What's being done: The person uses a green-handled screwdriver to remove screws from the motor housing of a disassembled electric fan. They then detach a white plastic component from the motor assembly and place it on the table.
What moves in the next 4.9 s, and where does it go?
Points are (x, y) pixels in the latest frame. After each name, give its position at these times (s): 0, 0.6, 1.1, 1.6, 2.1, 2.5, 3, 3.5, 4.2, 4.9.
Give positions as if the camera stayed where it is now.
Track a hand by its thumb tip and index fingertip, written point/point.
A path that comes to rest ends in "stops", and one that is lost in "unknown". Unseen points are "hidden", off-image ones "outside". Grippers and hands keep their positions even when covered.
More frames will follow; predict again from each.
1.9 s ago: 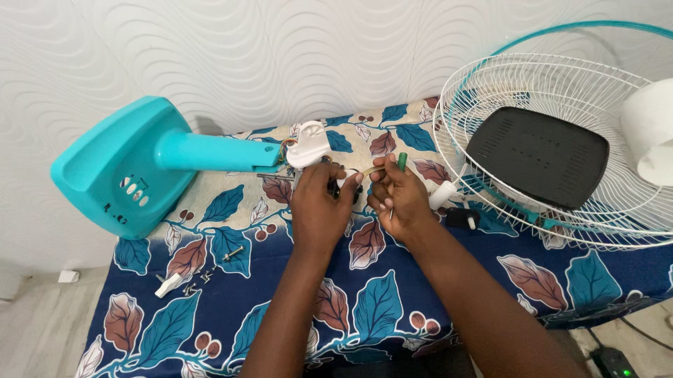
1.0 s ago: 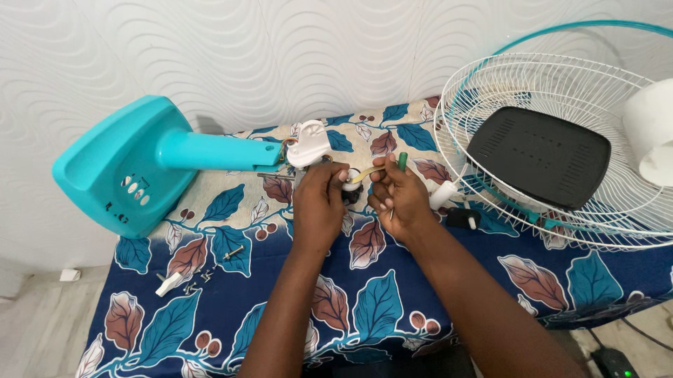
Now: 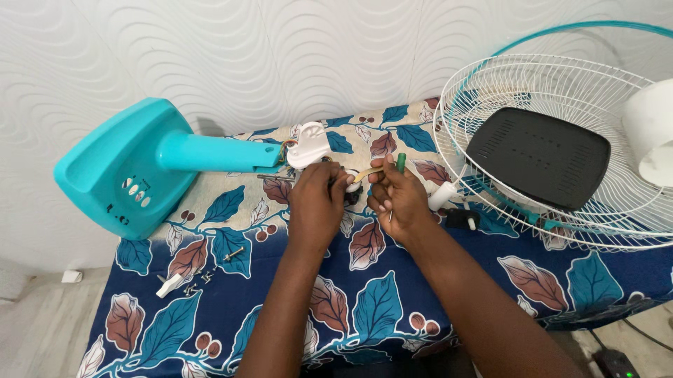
green-handled screwdriver: (397, 174) (398, 174) (398, 174) (399, 174) (402, 188) (392, 190) (387, 175) (383, 164) (377, 166) (370, 172)
flat metal link arm: (367, 172) (366, 173) (367, 173) (364, 174) (378, 185) (370, 210) (350, 216) (351, 221) (355, 223) (354, 227)
left hand: (348, 176)/(339, 173) (346, 176)/(338, 167) (351, 177)/(338, 167) (348, 186)/(342, 170) (368, 198)/(353, 176) (358, 192)/(343, 184) (345, 195)/(337, 176) (349, 192)/(346, 182) (353, 195)/(352, 180) (354, 198)/(352, 187)
right hand: (392, 156)/(377, 164) (392, 157)/(377, 165) (393, 157)/(378, 164) (392, 157)/(376, 164) (397, 160)/(377, 179) (384, 167)/(367, 186) (392, 156)/(379, 174) (375, 166)/(369, 164) (364, 173)/(362, 159) (352, 180)/(361, 177)

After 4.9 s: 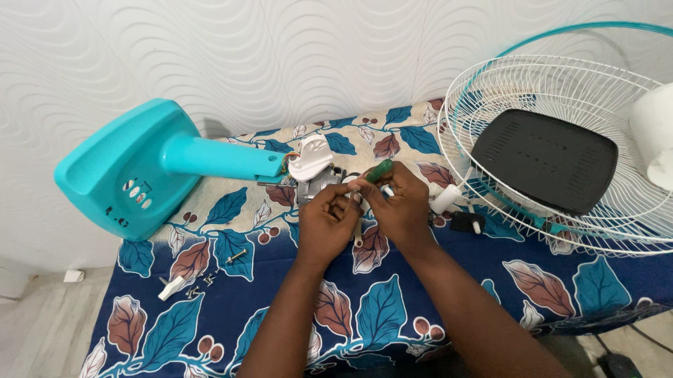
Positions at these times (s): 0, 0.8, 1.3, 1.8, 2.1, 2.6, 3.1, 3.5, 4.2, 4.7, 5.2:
green-handled screwdriver: (374, 174) (374, 176) (370, 173) (363, 164) (369, 165) stops
flat metal link arm: (357, 229) (359, 229) (358, 229) (359, 230) (359, 229) (358, 229) (361, 227) (367, 226) (373, 222) (362, 198) (359, 198)
left hand: (358, 200)/(356, 189) (359, 200)/(358, 186) (360, 199)/(358, 186) (360, 199)/(357, 186) (362, 198)/(359, 186) (360, 198)/(359, 185) (362, 196)/(360, 184) (365, 198)/(360, 181) (369, 199)/(360, 183) stops
right hand: (356, 182)/(365, 179) (367, 182)/(382, 147) (376, 175)/(379, 151) (367, 162)/(369, 138) (370, 169)/(379, 140) (361, 180)/(385, 138) (360, 179)/(379, 142) (360, 178)/(378, 141) (373, 174)/(381, 140) (363, 178)/(375, 147) (367, 179)/(379, 146)

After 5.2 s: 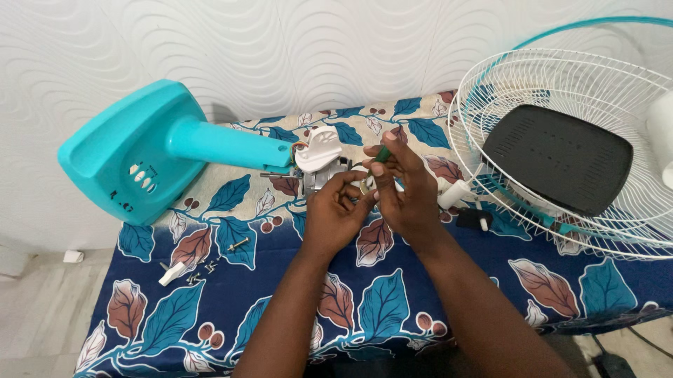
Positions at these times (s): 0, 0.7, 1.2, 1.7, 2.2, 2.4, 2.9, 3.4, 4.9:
flat metal link arm: (365, 190) (367, 189) (368, 191) (370, 191) (384, 209) (384, 211) (381, 209) (382, 211) (386, 205)
right hand: (374, 171)/(388, 137) (378, 172)/(390, 135) (372, 171)/(394, 130) (371, 172)/(391, 132) (368, 169)/(386, 123) (366, 171)/(376, 124) (374, 173)/(392, 132) (373, 172)/(386, 133) (379, 159)/(383, 146)

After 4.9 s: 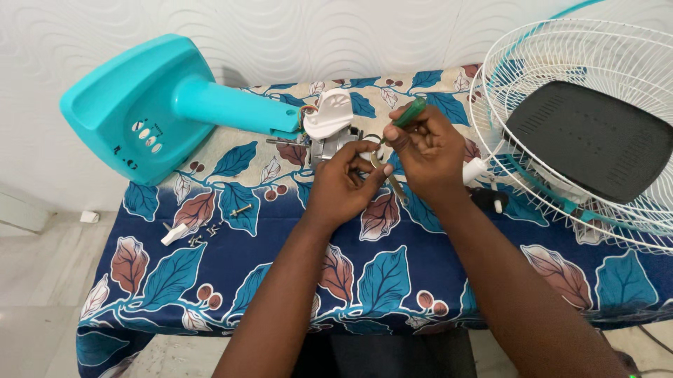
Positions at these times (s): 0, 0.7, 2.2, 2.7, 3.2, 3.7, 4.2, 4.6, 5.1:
green-handled screwdriver: (402, 121) (396, 120) (391, 124) (389, 128) (391, 131) (390, 121) (399, 126) (388, 127) (394, 118)
flat metal link arm: (393, 182) (395, 182) (384, 169) (382, 167) (381, 165) (382, 162) stops
right hand: (390, 130)/(395, 117) (387, 133)/(387, 106) (384, 135)/(381, 121) (375, 144)/(391, 138) (373, 145)/(389, 139) (383, 140)/(385, 112) (381, 146)/(410, 102) (378, 144)/(388, 99) (387, 136)/(409, 83)

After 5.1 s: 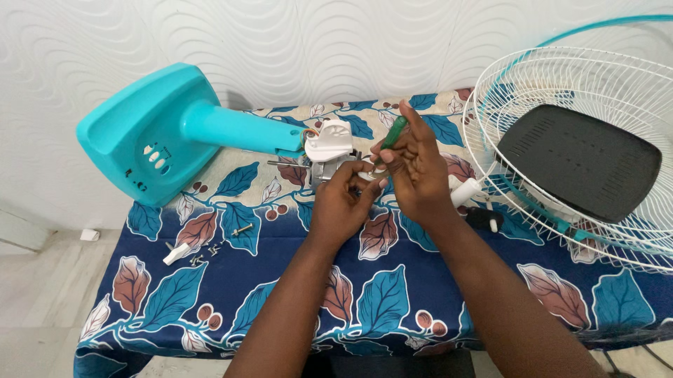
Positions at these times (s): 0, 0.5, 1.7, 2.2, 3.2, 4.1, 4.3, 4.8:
green-handled screwdriver: (390, 138) (384, 140) (368, 131) (367, 141) stops
left hand: (382, 182)/(371, 169) (382, 183)/(371, 168) (379, 138)/(362, 128) (376, 140)/(363, 129) (373, 136)/(370, 105) (378, 136)/(367, 112) stops
right hand: (384, 155)/(405, 105) (383, 155)/(394, 113) (370, 169)/(370, 152) (370, 185)/(372, 167) stops

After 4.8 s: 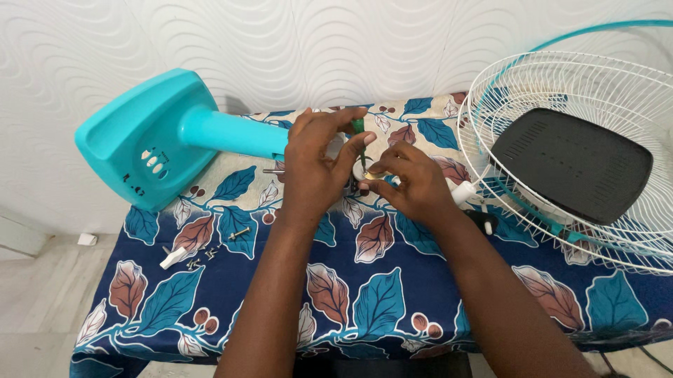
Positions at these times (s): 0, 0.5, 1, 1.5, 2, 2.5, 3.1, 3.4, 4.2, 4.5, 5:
left hand: (372, 137)/(362, 114) (373, 138)/(363, 114) (375, 132)/(359, 114) (372, 133)/(362, 117) (368, 130)/(366, 119) (367, 130)/(368, 116) (379, 135)/(362, 120) (374, 131)/(359, 112) (376, 132)/(366, 120) (377, 128)/(367, 122) (375, 124)/(371, 123)

